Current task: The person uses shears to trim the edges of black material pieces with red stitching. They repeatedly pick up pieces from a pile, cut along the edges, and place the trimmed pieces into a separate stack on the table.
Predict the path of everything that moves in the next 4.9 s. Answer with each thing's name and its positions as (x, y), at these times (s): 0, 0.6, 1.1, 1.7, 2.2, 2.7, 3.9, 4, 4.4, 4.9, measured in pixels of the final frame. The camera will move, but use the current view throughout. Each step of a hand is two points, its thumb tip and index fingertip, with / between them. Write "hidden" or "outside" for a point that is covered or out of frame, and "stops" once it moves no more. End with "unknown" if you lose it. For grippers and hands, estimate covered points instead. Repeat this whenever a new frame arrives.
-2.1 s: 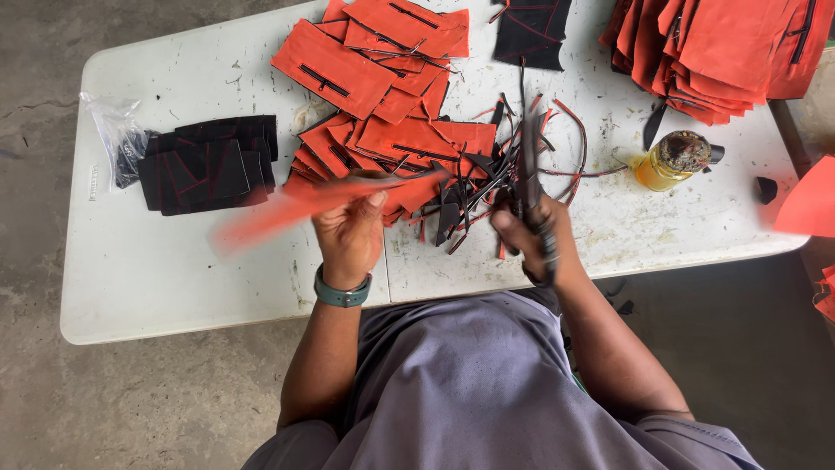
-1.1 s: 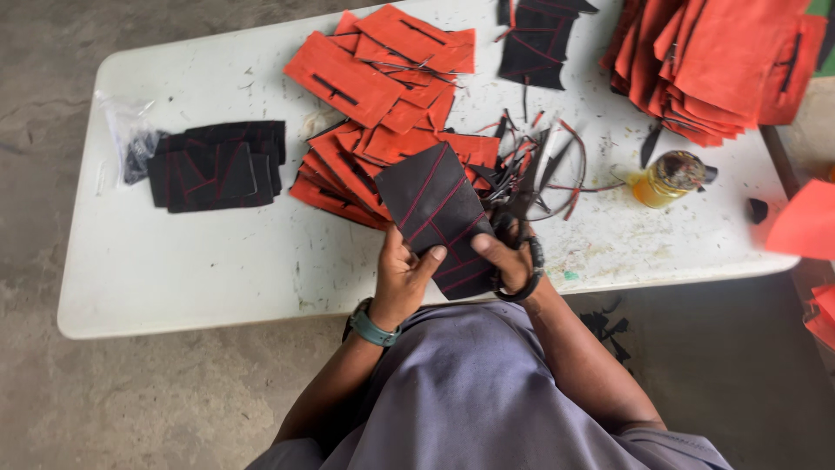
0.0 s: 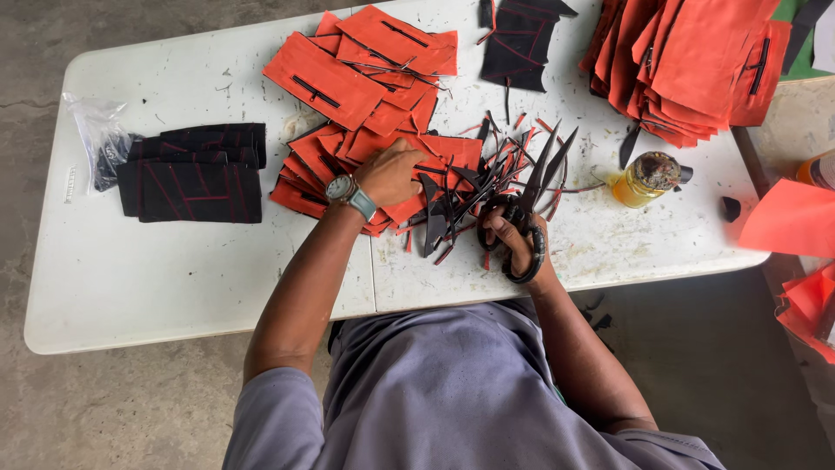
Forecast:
black-handled metal shears: (524, 209) (528, 208) (527, 209) (526, 206) (526, 202) (526, 201) (525, 171) (518, 173) (460, 217) (458, 220)
black red-stitched panel with orange backing: (325, 81) (325, 81) (325, 81) (325, 81) (325, 81) (323, 79) (416, 167) (414, 168) (333, 151) (332, 156)
left hand: (419, 185)/(424, 155) (426, 187)/(429, 169) (413, 123)/(397, 70) (337, 117)/(334, 109) (254, 202)/(224, 182) (359, 135)/(339, 100) (468, 219)/(465, 217) (467, 191)/(469, 208) (414, 166)/(409, 137) (413, 164)/(410, 134)
right hand: (495, 217)/(487, 226) (499, 215)/(492, 224) (497, 216)/(489, 227) (496, 216)/(488, 227) (494, 213)/(488, 224) (495, 211)/(489, 222) (473, 199)/(477, 212) (465, 200)/(461, 204) (435, 238)/(437, 237) (431, 234)/(440, 229)

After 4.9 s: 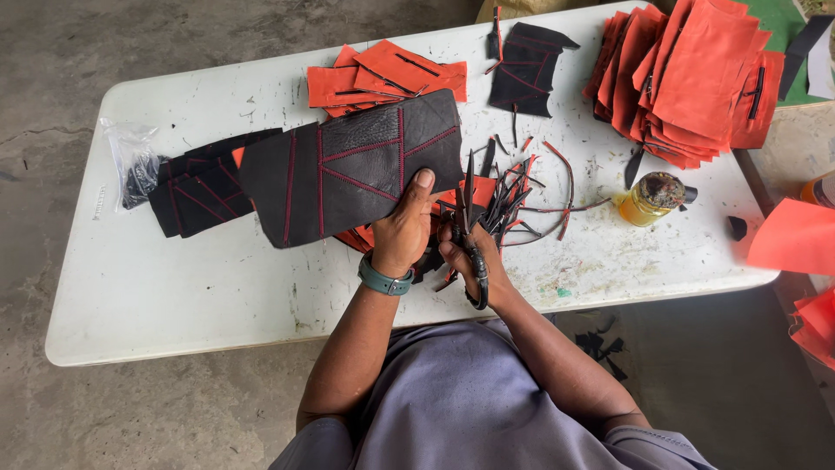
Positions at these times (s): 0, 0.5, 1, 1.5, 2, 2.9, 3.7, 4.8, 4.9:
black-handled metal shears: (467, 231) (467, 228) (467, 227) (463, 206) (468, 220) (479, 218) (476, 211) (460, 231) (460, 231)
black red-stitched panel with orange backing: (352, 168) (357, 168) (362, 170) (344, 140) (364, 180) (381, 198) (366, 175) (360, 106) (359, 106)
left hand: (425, 177)/(422, 151) (428, 179)/(424, 165) (431, 180)/(426, 155) (405, 164)/(393, 136) (424, 195)/(412, 165) (434, 211)/(421, 180) (410, 198)/(401, 170) (399, 170)/(397, 168) (400, 171)/(399, 167)
right hand: (442, 245)/(450, 240) (443, 242)/(453, 245) (445, 239)/(452, 258) (437, 225)/(441, 234) (446, 238)/(449, 238) (453, 234)/(452, 227) (455, 227)/(458, 248) (438, 248)/(442, 238) (442, 249)/(444, 239)

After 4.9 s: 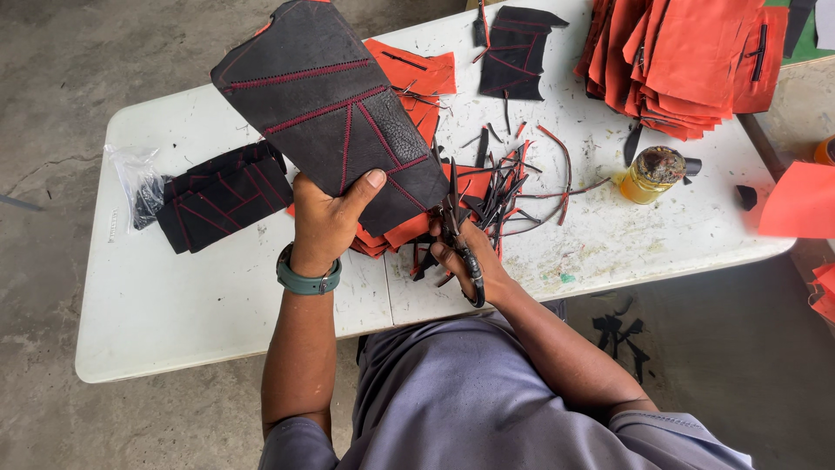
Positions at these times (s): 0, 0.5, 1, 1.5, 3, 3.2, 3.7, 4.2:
black red-stitched panel with orange backing: (331, 115) (336, 107) (343, 104) (357, 133) (376, 158) (380, 158) (394, 180) (390, 180)
left hand: (380, 176)/(380, 172) (377, 167)/(376, 156) (376, 161)/(375, 149) (384, 182)/(384, 155) (395, 201)/(395, 176) (396, 202)/(396, 177) (409, 221)/(409, 195) (407, 220)/(407, 198)
right hand: (437, 248)/(439, 238) (442, 250)/(450, 250) (443, 250)/(448, 258) (436, 257)/(443, 252) (441, 252)/(443, 256) (441, 253)/(444, 261) (445, 242)/(441, 231) (443, 245)/(449, 249)

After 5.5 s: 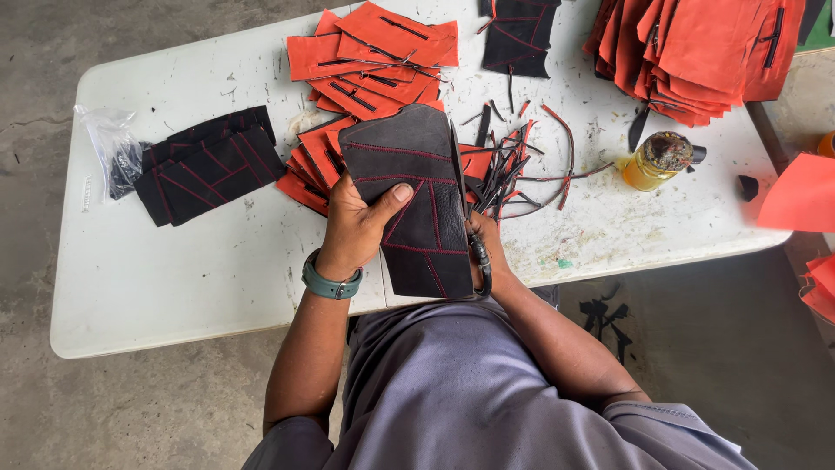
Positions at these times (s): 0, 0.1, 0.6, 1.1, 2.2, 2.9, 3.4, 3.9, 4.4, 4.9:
black-handled metal shears: (471, 222) (470, 222) (470, 213) (469, 203) (452, 209) (453, 209) (457, 209) (462, 204) (465, 206) (456, 210)
black red-stitched panel with orange backing: (411, 202) (411, 203) (418, 227) (403, 232) (343, 156) (342, 158) (339, 152) (352, 176) (362, 197) (306, 113)
left hand: (408, 189)/(400, 160) (408, 189)/(399, 159) (417, 213)/(417, 188) (404, 215)/(405, 189) (412, 163)/(393, 130) (411, 167)/(401, 136) (409, 167)/(404, 146) (420, 189)/(427, 176) (427, 210)/(428, 196) (364, 175)/(362, 146)
right hand: (450, 221)/(454, 237) (443, 240)/(450, 244) (440, 221)/(436, 219) (454, 225)/(454, 235) (427, 229)/(428, 217) (427, 224)/(435, 226) (435, 223)/(441, 243) (440, 216)/(442, 224) (443, 224)/(443, 224) (439, 232)/(444, 238)

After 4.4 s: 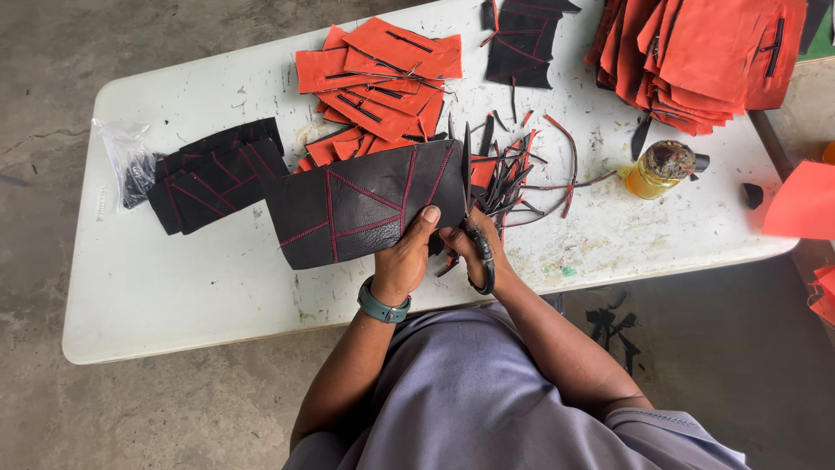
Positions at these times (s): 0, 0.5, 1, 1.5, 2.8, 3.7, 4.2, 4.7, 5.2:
black-handled metal shears: (470, 211) (460, 215) (448, 226) (451, 227) (451, 228) (456, 234) (460, 232) stops
black red-stitched panel with orange backing: (367, 202) (312, 119) (331, 106) (336, 106) (339, 116) (360, 139) (362, 137) (373, 153) (382, 167)
left hand: (432, 215)/(432, 202) (368, 181)/(367, 152) (371, 163)/(370, 153) (376, 165)/(373, 154) (358, 165)/(362, 135) (387, 180)/(386, 157) (386, 174)/(385, 150) (392, 182)/(391, 159) (402, 198)/(404, 177)
right hand: (447, 230)/(447, 229) (444, 237)/(449, 243) (428, 251)/(432, 237) (428, 251)/(434, 240) (434, 249)/(445, 259) (437, 249)/(442, 249) stops

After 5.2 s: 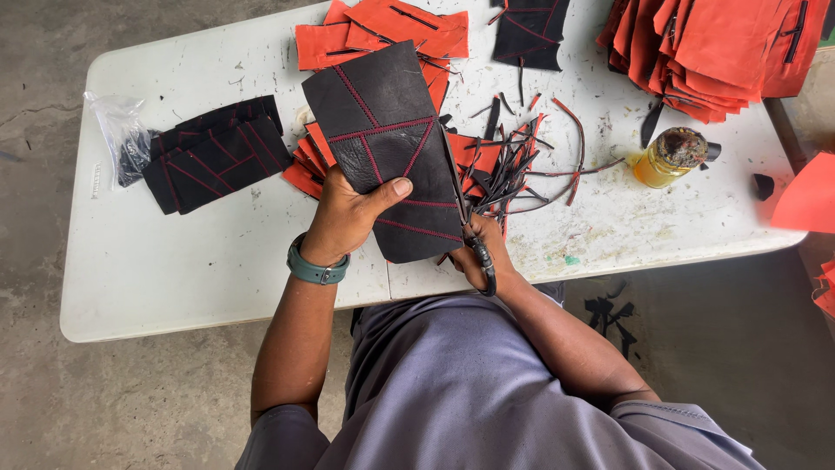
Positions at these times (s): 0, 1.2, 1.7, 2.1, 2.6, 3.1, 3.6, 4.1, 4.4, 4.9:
black-handled metal shears: (467, 222) (467, 219) (468, 218) (470, 215) (473, 214) (480, 204) (523, 190) (521, 187) (518, 183) (512, 186)
black red-stitched panel with orange backing: (386, 153) (402, 193) (411, 212) (414, 219) (425, 236) (382, 209) (202, 179) stops
left hand: (406, 185)/(408, 163) (407, 181)/(406, 163) (414, 199)/(416, 181) (414, 206)/(418, 184) (425, 220)/(430, 199) (371, 197)/(365, 167) (275, 237)/(247, 219) (381, 214)/(333, 192) (441, 294)/(425, 239) (432, 222)/(428, 179)
right hand: (443, 240)/(448, 240) (457, 236)/(458, 245) (457, 222)/(446, 225) (453, 221)/(448, 228) (451, 224)/(448, 217) (461, 226)/(462, 244) (499, 203)/(503, 225) (494, 200)/(497, 224) (492, 200)/(494, 223) (489, 203)/(487, 227)

